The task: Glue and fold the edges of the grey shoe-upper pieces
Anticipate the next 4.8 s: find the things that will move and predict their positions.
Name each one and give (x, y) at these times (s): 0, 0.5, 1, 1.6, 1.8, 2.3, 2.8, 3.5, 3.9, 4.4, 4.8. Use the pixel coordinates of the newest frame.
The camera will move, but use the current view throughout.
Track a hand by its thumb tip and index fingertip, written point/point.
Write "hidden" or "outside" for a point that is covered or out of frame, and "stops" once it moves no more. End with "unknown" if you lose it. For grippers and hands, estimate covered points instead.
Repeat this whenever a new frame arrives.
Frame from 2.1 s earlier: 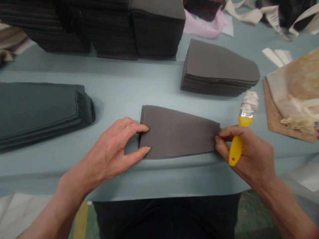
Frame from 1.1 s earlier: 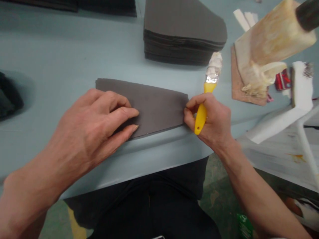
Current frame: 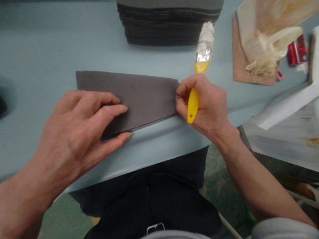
yellow-handled glue brush: (200, 72) (199, 72) (199, 72) (199, 72) (200, 71) (201, 74) (207, 72) (180, 91) stops
left hand: (127, 132)/(126, 108) (111, 135)/(118, 119) (107, 135)/(115, 120) (107, 136)/(117, 122) (107, 134)/(116, 122) (113, 139)/(118, 118) (114, 142)/(119, 118) (113, 143)/(117, 122) (111, 136)/(117, 122) (111, 138)/(115, 121) (112, 140)/(116, 123)
right hand: (180, 100)/(179, 99) (180, 101)/(179, 98) (180, 101)/(179, 98) (179, 100)/(179, 97) (179, 100)/(179, 97) (178, 98)/(181, 92) (177, 99)/(184, 96) (156, 127)/(160, 114) (156, 123)/(161, 115) (156, 123)/(160, 113) (155, 124)/(159, 112)

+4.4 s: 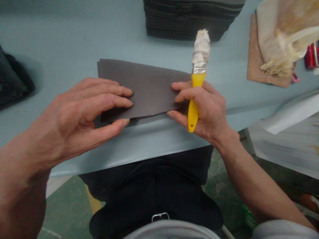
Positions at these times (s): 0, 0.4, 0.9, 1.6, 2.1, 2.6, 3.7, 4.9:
yellow-handled glue brush: (197, 81) (198, 81) (198, 80) (201, 73) (201, 74) (195, 80) (149, 96) (143, 97)
grey shoe-upper piece with red-brown leather face: (150, 92) (150, 92) (149, 92) (149, 91) (150, 93) (141, 95) (126, 94) (123, 88)
left hand: (127, 121)/(132, 107) (129, 123)/(132, 109) (127, 123)/(134, 110) (129, 125)/(134, 111) (78, 107)/(80, 90) (102, 134)/(105, 128) (103, 132)/(110, 135) (105, 134)/(110, 135)
right hand: (168, 113)/(174, 103) (167, 114)/(172, 103) (167, 112)/(173, 103) (169, 104)/(172, 96) (169, 107)/(173, 96) (164, 113)/(173, 99) (132, 123)/(128, 120) (129, 116)/(132, 116)

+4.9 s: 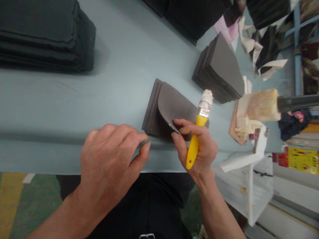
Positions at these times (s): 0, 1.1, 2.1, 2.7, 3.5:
yellow-handled glue brush: (199, 127) (203, 131) outside hidden outside
grey shoe-upper piece with red-brown leather face: (180, 112) (181, 109) (310, 87) hidden (309, 236)
left hand: (143, 141)/(144, 142) (142, 142)/(143, 140) outside unknown
right hand: (172, 133)/(178, 135) (178, 131)/(183, 133) outside unknown

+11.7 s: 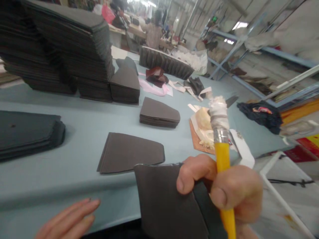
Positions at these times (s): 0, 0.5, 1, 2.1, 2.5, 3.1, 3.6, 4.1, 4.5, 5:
yellow-handled glue brush: hidden hidden hidden (180, 191) (185, 185) (178, 187) (190, 184) (200, 189) (180, 192) (174, 185)
grey shoe-upper piece with red-brown leather face: hidden outside (145, 203) (137, 197) (139, 191) (141, 194) (142, 190) (143, 190) (140, 190) (138, 192)

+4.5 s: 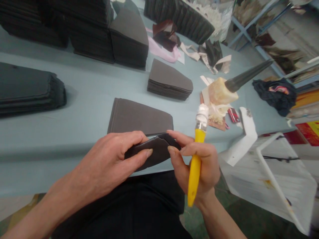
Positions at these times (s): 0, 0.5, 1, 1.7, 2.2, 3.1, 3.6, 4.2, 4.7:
yellow-handled glue brush: (198, 151) (189, 146) (182, 145) (177, 140) (187, 137) (207, 139) (202, 137) stops
grey shoe-upper piece with red-brown leather face: (154, 149) (151, 152) (150, 149) (153, 143) (159, 142) (162, 147) stops
left hand: (149, 149)/(141, 159) (148, 149)/(140, 159) (147, 147)/(140, 156) (149, 143)/(141, 151) (156, 142)/(147, 153) (158, 146)/(156, 153) (157, 145)/(155, 152) (159, 148)/(150, 156) (160, 147)/(146, 155)
right hand: (166, 150)/(177, 157) (164, 148)/(165, 159) (164, 148)/(161, 156) (166, 144)/(160, 147) (170, 142)/(167, 147) (171, 143)/(178, 157) stops

